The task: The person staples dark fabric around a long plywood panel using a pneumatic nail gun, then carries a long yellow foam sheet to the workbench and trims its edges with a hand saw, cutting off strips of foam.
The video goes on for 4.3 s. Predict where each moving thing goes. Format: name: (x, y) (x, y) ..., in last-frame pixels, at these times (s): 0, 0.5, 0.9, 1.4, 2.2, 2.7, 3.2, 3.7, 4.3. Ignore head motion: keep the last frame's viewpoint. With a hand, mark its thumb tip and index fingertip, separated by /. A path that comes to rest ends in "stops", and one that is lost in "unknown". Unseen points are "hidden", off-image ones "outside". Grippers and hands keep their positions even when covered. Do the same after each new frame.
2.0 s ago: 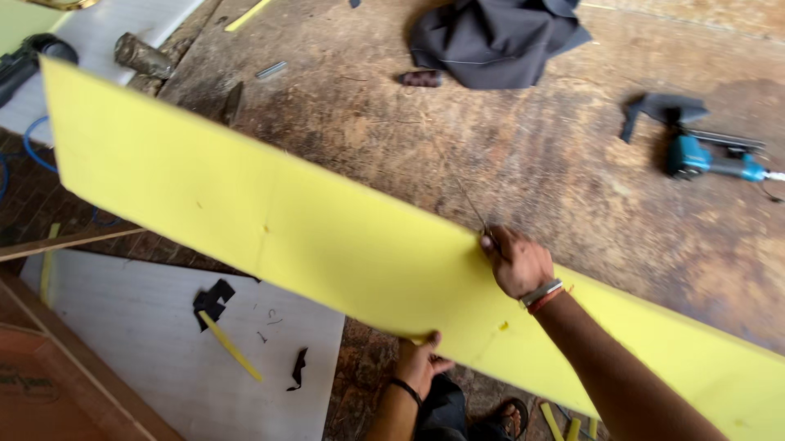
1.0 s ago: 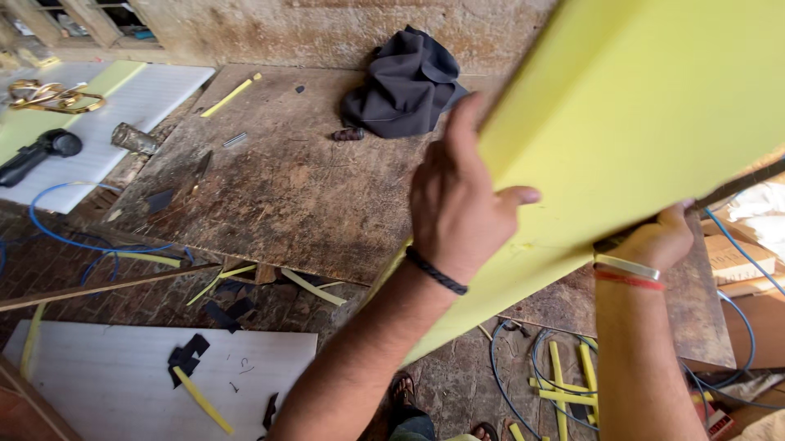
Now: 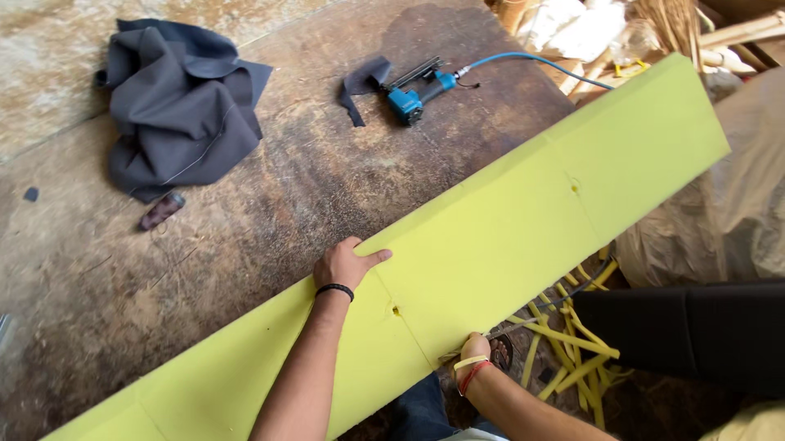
long yellow foam-covered panel: (395, 309) (380, 302) (372, 298) stops
long steel saw blade: (521, 323) (540, 317) (396, 190) (177, 309) (200, 351) (296, 332) (495, 325) (678, 359) outside
brass-handled scissors: outside outside outside outside (59, 369) (131, 302) (116, 294) (116, 294) hidden
left hand: (390, 255)/(362, 249) (338, 284)/(318, 266) (310, 358)/(284, 338) (130, 432)/(115, 434) (78, 397)/(60, 394) (117, 328)/(110, 315) (316, 328)/(314, 307) (444, 309)/(444, 290) (614, 255)/(612, 220)
right hand: (468, 332)/(458, 327) (510, 327)/(487, 324) (395, 249)/(396, 249) (218, 350)/(221, 348) (215, 398)/(223, 396) (303, 395)/(299, 378) (474, 395)/(481, 379) (631, 422)/(640, 416) (753, 363)/(751, 350)

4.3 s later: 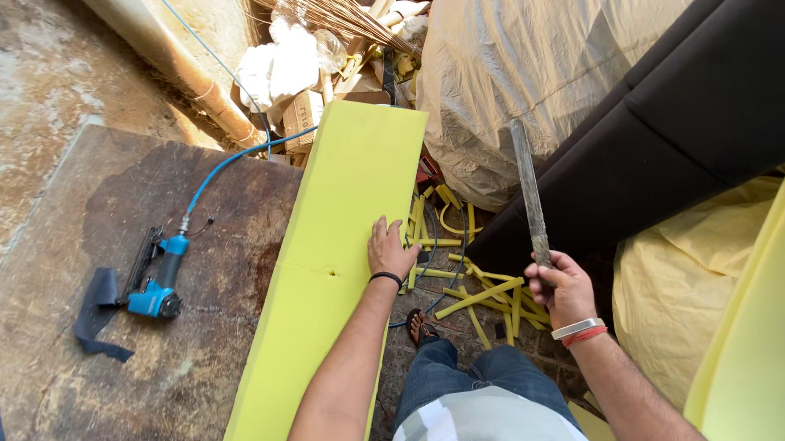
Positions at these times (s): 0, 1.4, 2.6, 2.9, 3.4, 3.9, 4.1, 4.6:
long steel saw blade: (531, 202) (348, 166) (370, 190) (368, 197) (409, 209) (433, 179) (413, 178) (395, 169)
short yellow foam strip: hidden hidden (352, 175) (352, 175) (363, 176) (415, 164) hidden hidden
left hand: (418, 247)/(396, 221) (331, 188)/(297, 180) (330, 190)/(298, 183) (329, 191)/(296, 183) (329, 193)/(297, 180) (362, 194)/(335, 170) (381, 209)/(360, 176) (372, 207)/(352, 174)
right hand: (542, 268)/(536, 257) (393, 167)/(393, 173) (424, 183)/(430, 187) (435, 191)/(441, 196) (462, 208)/(466, 214) (449, 225)/(442, 228) (425, 224)/(421, 227) (404, 233)/(399, 237)

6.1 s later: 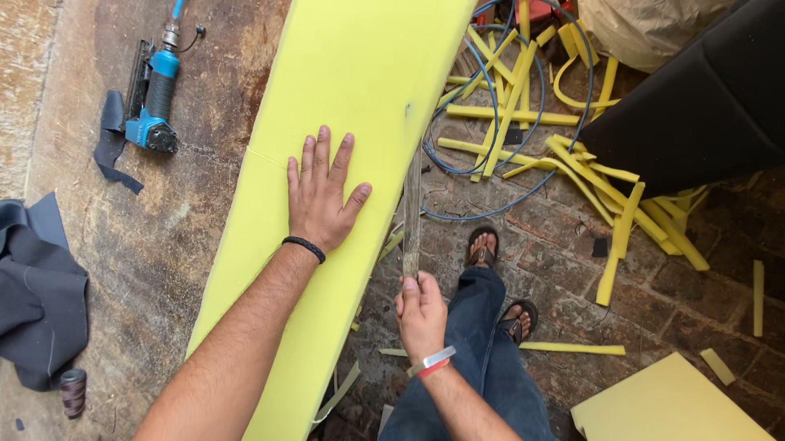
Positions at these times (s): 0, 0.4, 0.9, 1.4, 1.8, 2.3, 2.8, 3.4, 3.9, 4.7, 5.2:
long steel saw blade: (412, 202) (397, 237) (386, 264) (376, 258) (362, 313) (348, 309) (327, 329) (316, 412) outside outside outside
left hand: (369, 186)/(347, 137) (372, 176)/(350, 128) (354, 195)/(343, 148) (334, 261)/(310, 218) (329, 296)/(304, 253) (304, 374)/(286, 329) (289, 395)/(273, 353) (287, 371)/(278, 339) (255, 373)/(254, 329) outside/(261, 440) outside/(247, 439)
right hand: (410, 258)/(403, 260) (395, 290)/(390, 293) (383, 320)/(379, 323) (373, 343)/(367, 345) (358, 383)/(354, 382) (347, 392)/(342, 394) (334, 407)/(331, 405) outside outside outside outside

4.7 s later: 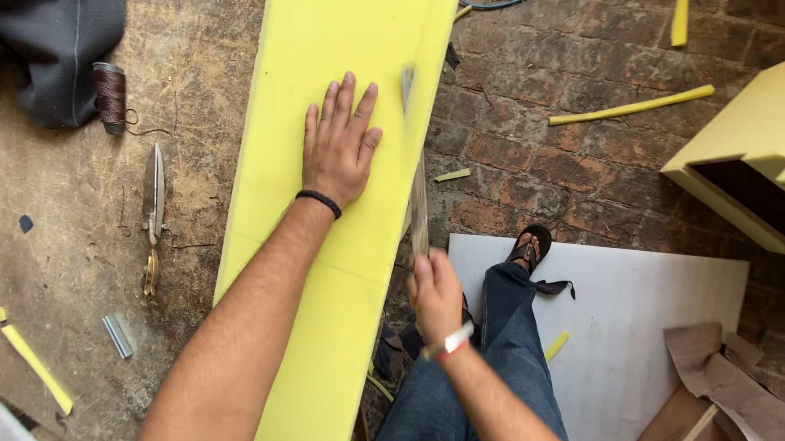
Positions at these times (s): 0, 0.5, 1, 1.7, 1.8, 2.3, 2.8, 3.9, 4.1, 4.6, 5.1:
long steel saw blade: (416, 178) (407, 257) (397, 276) (371, 327) (371, 374) (361, 380) (354, 387) outside outside outside (490, 372)
bunch of long yellow foam strips: hidden hidden hidden hidden hidden hidden hidden (342, 407) (342, 407) (328, 373) (287, 384)
left hand: (377, 131)/(370, 89) (355, 125)/(353, 86) (354, 301)/(333, 250) (338, 264)/(327, 220) (334, 281)/(321, 235) (334, 393)/(318, 349) (322, 392)/(320, 334) (367, 410)/(332, 331) (341, 395)/(333, 321) (305, 357)/(340, 309) (300, 360)/(313, 321)
right hand: (420, 254)/(414, 259) (410, 305)/(403, 311) (398, 339)/(393, 346) (379, 404)/(373, 407) (377, 428)/(372, 429) (364, 439)/(361, 440) outside outside outside outside outside

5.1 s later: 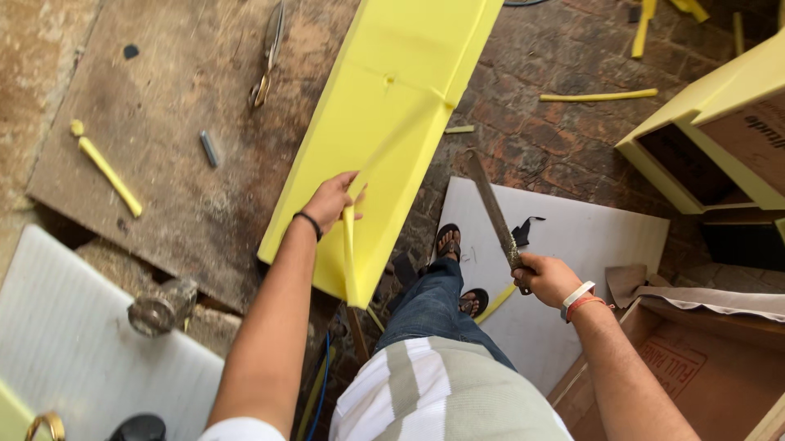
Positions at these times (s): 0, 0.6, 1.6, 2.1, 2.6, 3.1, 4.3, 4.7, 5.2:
long steel saw blade: (497, 218) (559, 144) outside outside outside outside outside outside outside
bunch of long yellow foam strips: (361, 186) (477, 63) outside outside outside outside hidden hidden hidden
left hand: (353, 198)/(366, 174) (462, 108)/(447, 85) outside outside outside outside outside (458, 6)/(453, 3) (468, 2)/outside
right hand: (514, 274)/(515, 276) (550, 213)/(543, 214) outside outside outside outside outside outside outside

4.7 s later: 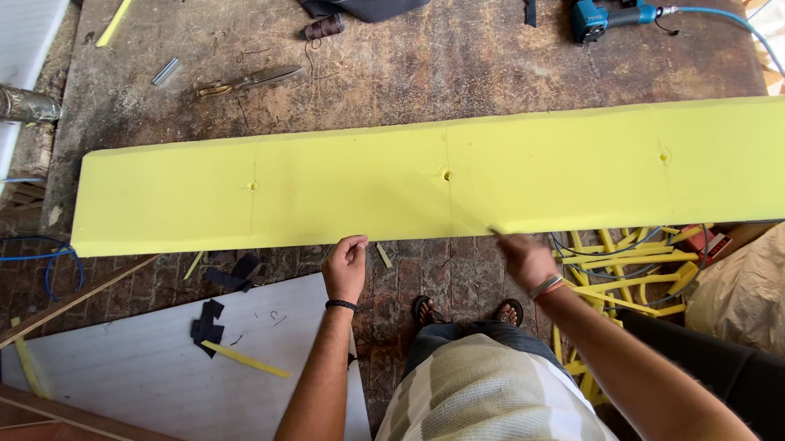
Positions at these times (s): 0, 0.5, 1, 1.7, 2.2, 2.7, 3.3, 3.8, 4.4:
long steel saw blade: (460, 211) (446, 190) (478, 136) (359, 164) hidden hidden (229, 192) (567, 218) (610, 190)
left hand: (362, 245)/(365, 239) (356, 254)/(358, 248) (365, 235)/(366, 229) (263, 257)/(262, 249) (191, 258)/(191, 252) (189, 305)/(190, 299) (239, 277)/(242, 273) (371, 229)/(372, 217) (388, 220)/(421, 183)
right hand: (510, 240)/(502, 232) (501, 213)/(491, 213) (484, 203)/(473, 186) (372, 183)/(355, 180) (323, 207)/(297, 207) (219, 219)/(201, 231) (286, 210)/(270, 200) (559, 268)/(570, 259) (585, 264)/(590, 251)

